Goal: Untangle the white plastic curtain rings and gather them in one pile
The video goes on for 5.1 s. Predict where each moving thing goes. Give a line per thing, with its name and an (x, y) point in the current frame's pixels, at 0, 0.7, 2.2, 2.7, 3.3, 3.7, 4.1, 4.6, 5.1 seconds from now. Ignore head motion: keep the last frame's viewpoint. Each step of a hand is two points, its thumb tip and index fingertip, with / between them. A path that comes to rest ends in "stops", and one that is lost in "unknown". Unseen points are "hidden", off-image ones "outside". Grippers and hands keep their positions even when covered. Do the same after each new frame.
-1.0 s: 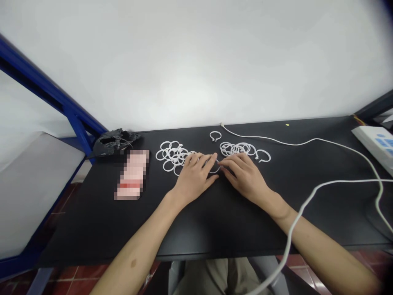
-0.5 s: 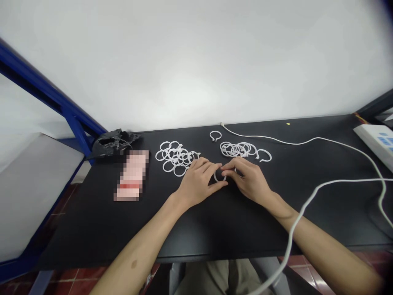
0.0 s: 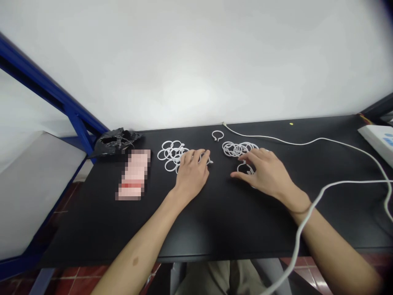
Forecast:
white plastic curtain ring: (244, 169) (230, 167) (207, 159) hidden hidden hidden hidden hidden hidden
white plastic curtain ring: hidden hidden (234, 172) (226, 173) (218, 168) (207, 160) hidden hidden hidden
white plastic curtain ring: hidden hidden (231, 161) (231, 161) (231, 161) (232, 162) (231, 164) (221, 175) (223, 172)
left hand: (208, 166)/(212, 153) (225, 173)/(223, 171) (208, 162)/(209, 157) (228, 181)/(227, 168) (220, 174)/(222, 159) (208, 165)/(210, 152) (217, 169)/(218, 164) (217, 168)/(219, 167) (231, 181)/(227, 164)
right hand: (229, 173)/(237, 161) (228, 177)/(228, 157) (224, 176)/(222, 174) (227, 174)/(227, 166) (229, 165)/(227, 156) (234, 159)/(235, 158) (236, 159)/(238, 161) (225, 174)/(224, 165) (229, 169)/(230, 172)

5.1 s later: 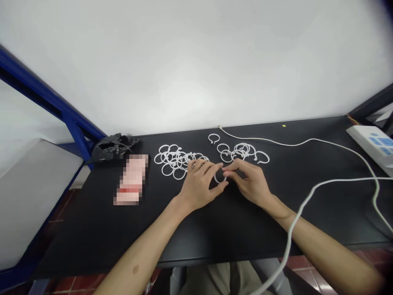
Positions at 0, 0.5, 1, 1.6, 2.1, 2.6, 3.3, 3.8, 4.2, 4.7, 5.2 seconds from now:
white plastic curtain ring: (219, 175) (203, 162) hidden hidden hidden hidden hidden hidden hidden hidden hidden
white plastic curtain ring: (214, 138) (213, 139) (214, 168) (217, 175) (205, 163) hidden hidden hidden hidden hidden hidden
white plastic curtain ring: hidden hidden hidden (225, 157) (225, 157) (219, 158) (221, 168) (214, 177) (204, 165) hidden hidden
white plastic curtain ring: (223, 149) (223, 149) (223, 149) (223, 149) (223, 149) (223, 149) (223, 149) (223, 149) (223, 149) (216, 155) (211, 170)
left hand: (227, 183)/(223, 166) (194, 166)/(196, 149) (222, 177)/(215, 159) (224, 182)/(219, 167) (207, 169)/(206, 155) (207, 169)/(209, 154) (216, 175)/(216, 169) (222, 182)/(217, 166) (206, 171)/(208, 160) (207, 170)/(207, 155) (213, 173)/(214, 159)
right hand: (225, 172)/(227, 174) (212, 141)/(208, 140) (215, 160)/(219, 161) (220, 166)/(224, 170) (222, 162)/(225, 152) (223, 164)/(220, 164) (227, 159)/(222, 152) (219, 167)/(221, 172) (224, 159)/(227, 149) (225, 162)/(219, 158) (223, 170)/(212, 168)

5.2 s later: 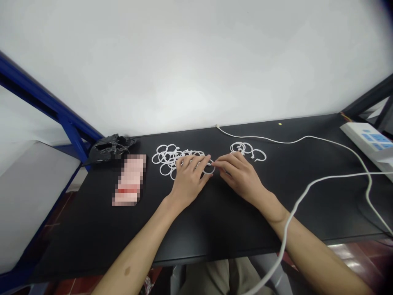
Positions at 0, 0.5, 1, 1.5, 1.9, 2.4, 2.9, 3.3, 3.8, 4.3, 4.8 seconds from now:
white plastic curtain ring: hidden (237, 156) (234, 158) (223, 155) (210, 169) (215, 177) (205, 166) hidden hidden hidden hidden
white plastic curtain ring: (236, 147) (236, 147) (236, 147) (236, 147) (236, 147) (236, 147) (236, 147) (227, 149) (213, 162) (210, 166) (213, 166)
white plastic curtain ring: (239, 147) (239, 147) (239, 147) (239, 147) (239, 147) (239, 147) (239, 147) (230, 147) (212, 159) (208, 164) (209, 163)
left hand: (211, 171)/(212, 157) (218, 184)/(215, 164) (204, 172)/(208, 158) (209, 172)/(208, 152) (214, 174)/(211, 159) (223, 182)/(216, 169) (204, 169)/(206, 156) (205, 168)/(206, 157) (213, 171)/(211, 151) (213, 173)/(207, 160) (212, 171)/(208, 169)
right hand: (221, 168)/(210, 166) (220, 167)/(217, 171) (238, 151)/(240, 152) (229, 162)/(226, 161) (218, 171)/(212, 165) (219, 169)/(219, 173) (233, 154)/(242, 149) (233, 155)/(233, 152) (222, 169)/(216, 160) (220, 170)/(215, 162) (220, 169)/(216, 163)

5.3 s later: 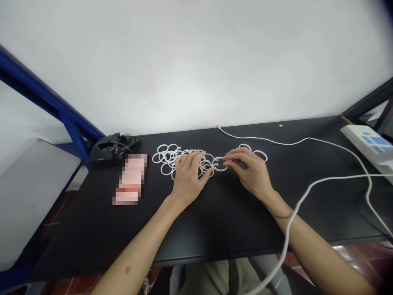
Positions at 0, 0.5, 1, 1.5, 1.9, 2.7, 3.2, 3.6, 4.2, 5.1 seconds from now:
white plastic curtain ring: (220, 164) (224, 161) (223, 158) (221, 167) (208, 158) (215, 157) stops
white plastic curtain ring: (208, 161) (209, 165) (201, 158) (195, 154) (194, 155) hidden hidden hidden hidden hidden
white plastic curtain ring: (245, 149) (245, 149) (245, 149) (245, 149) (245, 149) (245, 149) (241, 151) (212, 172) (209, 169) hidden
white plastic curtain ring: (260, 156) (260, 156) (260, 156) (260, 156) (260, 156) (260, 156) (260, 156) (260, 156) (260, 156) (211, 169)
left hand: (209, 168)/(207, 154) (213, 171)/(211, 161) (204, 163)/(201, 155) (196, 157)/(192, 149) (200, 160)/(193, 148) (217, 174)/(211, 163) (200, 165)/(199, 149) (220, 178)/(218, 161) (218, 176)/(213, 160) (216, 174)/(212, 157)
right hand: (226, 161)/(224, 160) (231, 158)/(230, 159) (229, 158)/(231, 155) (228, 161)/(229, 163) (215, 160)/(211, 156) (218, 164)/(216, 165) (236, 153)/(234, 149) (219, 171)/(219, 167) (227, 160)/(227, 150) (219, 173)/(212, 170)

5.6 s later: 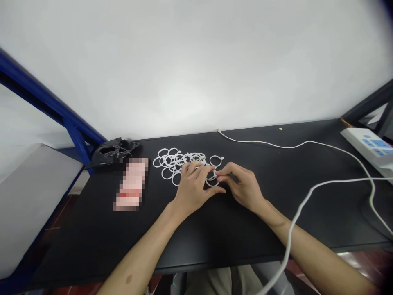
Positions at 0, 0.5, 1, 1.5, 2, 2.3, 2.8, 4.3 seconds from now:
white plastic curtain ring: (216, 161) (216, 161) (216, 161) (224, 155) (226, 155) (227, 155) (227, 155) hidden
white plastic curtain ring: (212, 178) (199, 164) hidden hidden hidden hidden hidden hidden
pile of white curtain rings: (183, 165) (186, 165) (187, 164) (193, 161) (196, 163) stops
left hand: (225, 186)/(215, 170) (202, 166)/(198, 152) (192, 159)/(184, 148) (200, 166)/(187, 149) (197, 165)/(184, 149) (196, 163)/(185, 149) (196, 165)/(182, 149) (195, 164)/(187, 151)
right hand: (219, 175)/(219, 178) (217, 171)/(217, 159) (210, 178)/(209, 166) (203, 171)/(206, 154) (199, 178)/(202, 155) (199, 179)/(199, 157) (203, 170)/(207, 149) (211, 167)/(218, 151)

